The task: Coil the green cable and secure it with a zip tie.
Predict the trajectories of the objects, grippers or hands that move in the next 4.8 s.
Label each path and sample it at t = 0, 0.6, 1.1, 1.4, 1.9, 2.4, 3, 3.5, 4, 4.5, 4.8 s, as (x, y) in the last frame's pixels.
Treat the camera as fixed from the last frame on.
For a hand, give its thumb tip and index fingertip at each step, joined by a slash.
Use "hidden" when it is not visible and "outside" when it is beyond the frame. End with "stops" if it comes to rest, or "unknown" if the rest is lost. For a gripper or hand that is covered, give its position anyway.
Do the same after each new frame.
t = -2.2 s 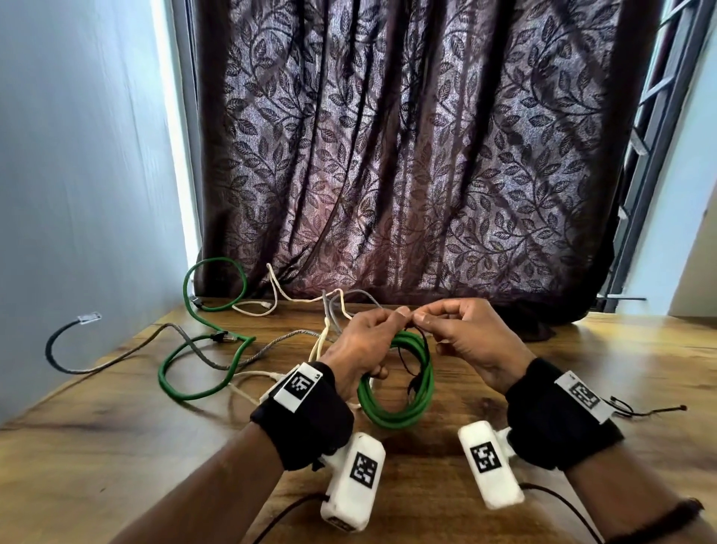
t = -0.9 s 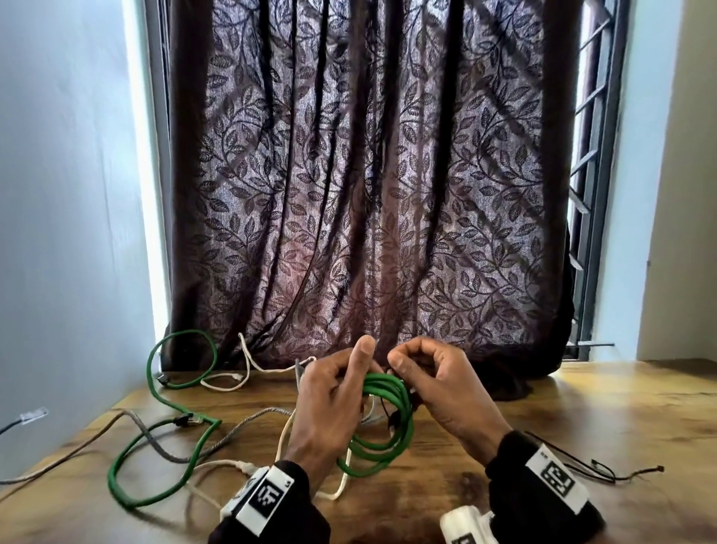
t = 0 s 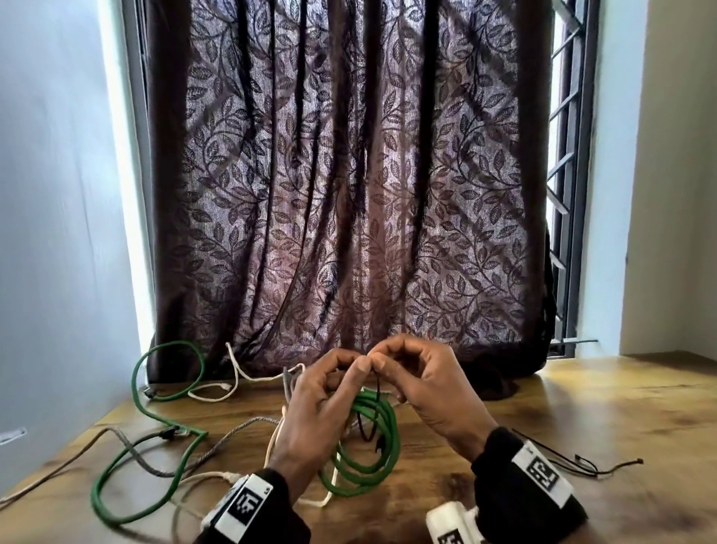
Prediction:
coiled green cable: (361, 441) (367, 462) (364, 460) (381, 466) (399, 475) (395, 476) (374, 458) (371, 447) (393, 471) (365, 451) (363, 446)
black zip tie: (373, 402) (388, 393) (386, 394) (396, 390) (412, 387) (409, 387) (386, 359) (395, 352) (420, 355) (376, 361) (360, 385)
left hand: (368, 362)/(378, 370) (380, 384)/(382, 396) (374, 384)/(378, 396) (389, 398)/(392, 415) (408, 412)/(400, 430) (396, 402)/(393, 424) (374, 389)/(375, 404) (370, 375)/(378, 390) (404, 396)/(391, 418) (358, 388)/(353, 402) (353, 385)/(347, 403)
right hand: (375, 358)/(373, 361) (387, 351)/(388, 345) (378, 371)/(380, 370) (397, 362)/(399, 363) (416, 358)/(421, 365) (420, 357)/(426, 365) (388, 351)/(392, 347) (406, 339)/(411, 338) (427, 337)/(435, 342) (385, 357)/(377, 353) (375, 388)/(360, 374)

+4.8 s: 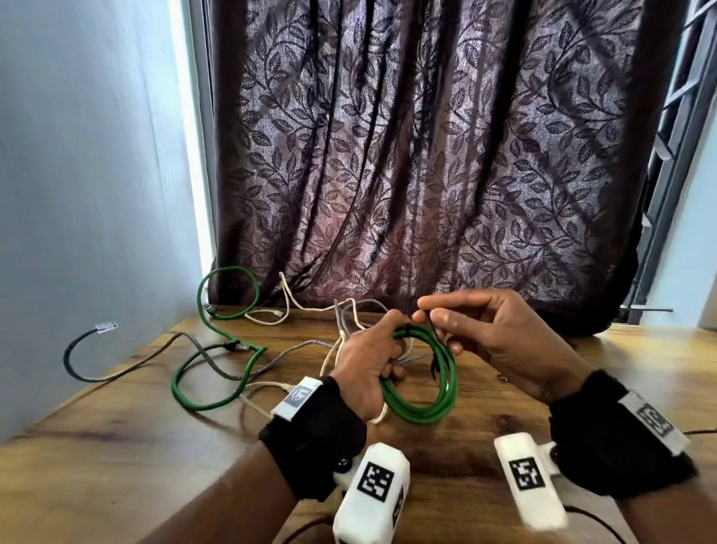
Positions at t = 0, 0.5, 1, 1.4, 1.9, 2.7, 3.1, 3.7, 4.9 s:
coiled green cable: (419, 374) (425, 382) (424, 378) (420, 379) (425, 386) (431, 363) (432, 359) (427, 363) (524, 321)
black zip tie: (423, 314) (423, 317) (422, 314) (418, 316) (419, 323) (417, 323) (419, 330) (410, 334) (527, 300)
left hand: (412, 316)/(405, 332) (416, 327)/(413, 338) (412, 325)/(410, 337) (407, 326)/(409, 336) (416, 325)/(416, 339) (400, 310)/(418, 314) (407, 301)/(422, 312) (401, 303)/(413, 312) (389, 300)/(415, 315)
right hand: (439, 318)/(423, 304) (435, 310)/(436, 298) (434, 315)/(439, 303) (429, 325)/(435, 315) (425, 333)/(431, 321) (412, 326)/(427, 351) (419, 326)/(425, 336) (409, 356)/(419, 361) (545, 322)/(551, 330)

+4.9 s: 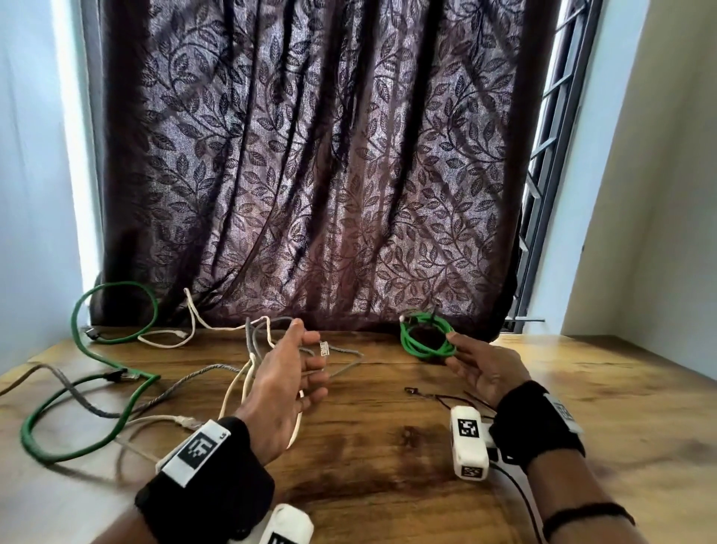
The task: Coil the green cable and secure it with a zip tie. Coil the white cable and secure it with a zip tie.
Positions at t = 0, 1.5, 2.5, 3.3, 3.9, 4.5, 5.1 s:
coiled green cable: (427, 335) (435, 370) stops
white cable: (247, 365) (247, 365) (210, 389) (181, 460) (249, 498) (265, 267) (288, 204)
left hand: (298, 319)/(325, 334) (338, 323)/(358, 362) (127, 471)/(149, 453) (96, 514)/(139, 468) outside (250, 282)/(260, 328) (257, 236)/(286, 229)
right hand: (444, 336)/(450, 342) (330, 392)/(332, 382) outside/(131, 485) outside outside/(322, 531) (467, 243)/(482, 272) (271, 233)/(261, 257)

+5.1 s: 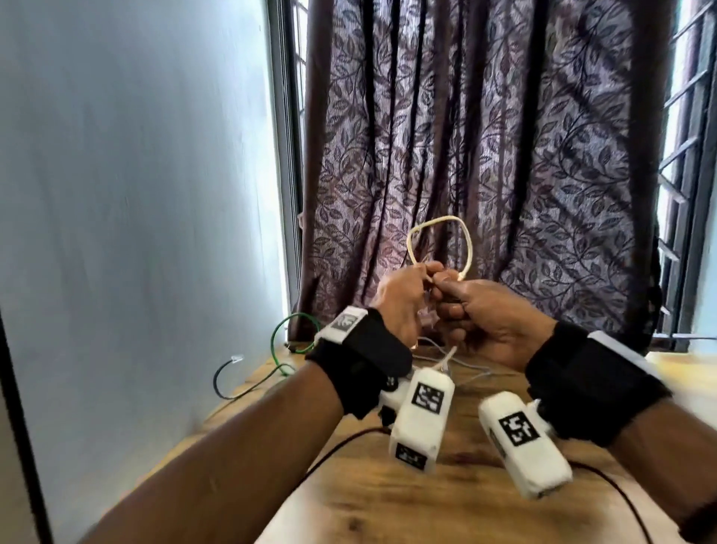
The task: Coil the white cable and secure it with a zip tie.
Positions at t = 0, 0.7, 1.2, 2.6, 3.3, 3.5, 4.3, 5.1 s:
white cable: (437, 252) (429, 400) (435, 331) (410, 421) (411, 396) (407, 388) (354, 402) (388, 409)
left hand: (426, 277)/(447, 273) (442, 340)/(440, 373) (349, 263)/(332, 285) (318, 389)/(334, 373) (362, 386)/(356, 404) (323, 374)/(319, 387) (470, 408)/(475, 389) (517, 445)/(501, 471)
right hand: (437, 275)/(436, 291) (442, 343)/(454, 383) (499, 391)/(503, 429) (478, 405)/(493, 393) (496, 428)/(529, 433) (535, 435)/(560, 435) (479, 426)/(515, 454) (500, 324)/(487, 356)

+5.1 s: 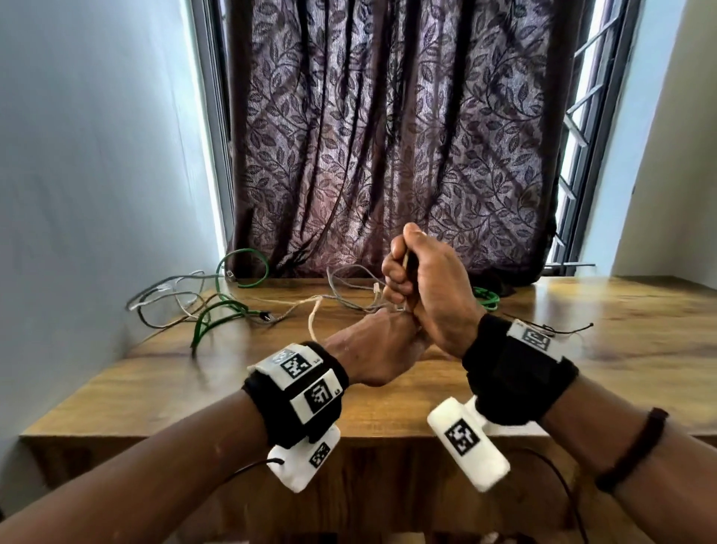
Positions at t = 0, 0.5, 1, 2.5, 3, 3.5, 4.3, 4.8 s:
white cable: (316, 316) (374, 336) (403, 341) (414, 348) (400, 380) (390, 322) (425, 372) (398, 403)
left hand: (420, 331)/(405, 350) (420, 342)/(372, 352) (399, 291)/(355, 316) (394, 323)/(350, 342) (397, 284)/(352, 319) (384, 341)/(392, 364) (406, 342)/(352, 360) (398, 290)/(349, 326)
right hand: (409, 228)/(396, 255) (401, 270)/(401, 306) (400, 287)/(397, 350) (425, 269)/(390, 330) (422, 280)/(378, 363) (449, 233)/(381, 290) (439, 282)/(392, 343) (421, 289)/(366, 379)

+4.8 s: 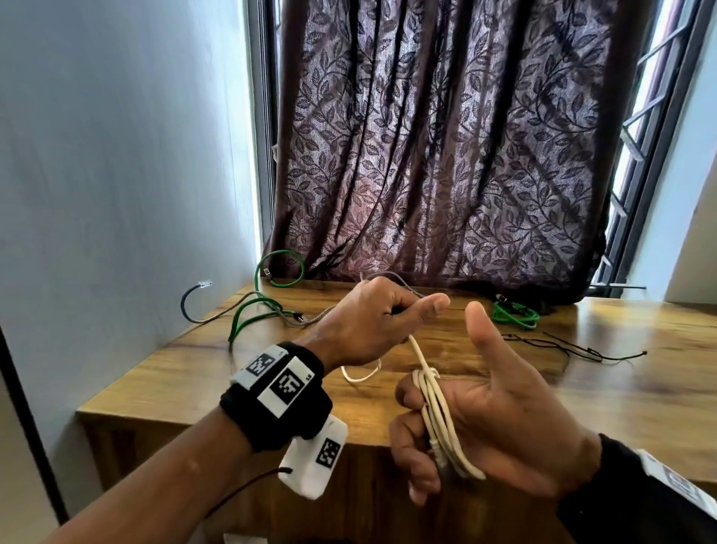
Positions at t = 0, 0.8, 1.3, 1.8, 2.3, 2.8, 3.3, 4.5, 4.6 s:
white cable: (440, 417) (468, 321) (467, 372) (485, 364) (515, 320) (488, 363) (471, 369) (512, 331) (507, 340)
left hand: (443, 301)/(390, 334) (456, 390)/(418, 431) (457, 333)/(422, 356) (474, 295)/(446, 322) (457, 382)/(455, 370) (379, 274)/(381, 272) (358, 258)/(370, 254) (423, 395)/(416, 382) (421, 397)/(419, 390)
right hand: (471, 302)/(410, 390) (545, 244)/(471, 286) (481, 291)/(430, 372) (529, 268)/(463, 335) (577, 234)/(508, 284) (475, 319)/(467, 351) (455, 326)/(448, 360) (592, 266)/(514, 295) (566, 267)/(492, 308)

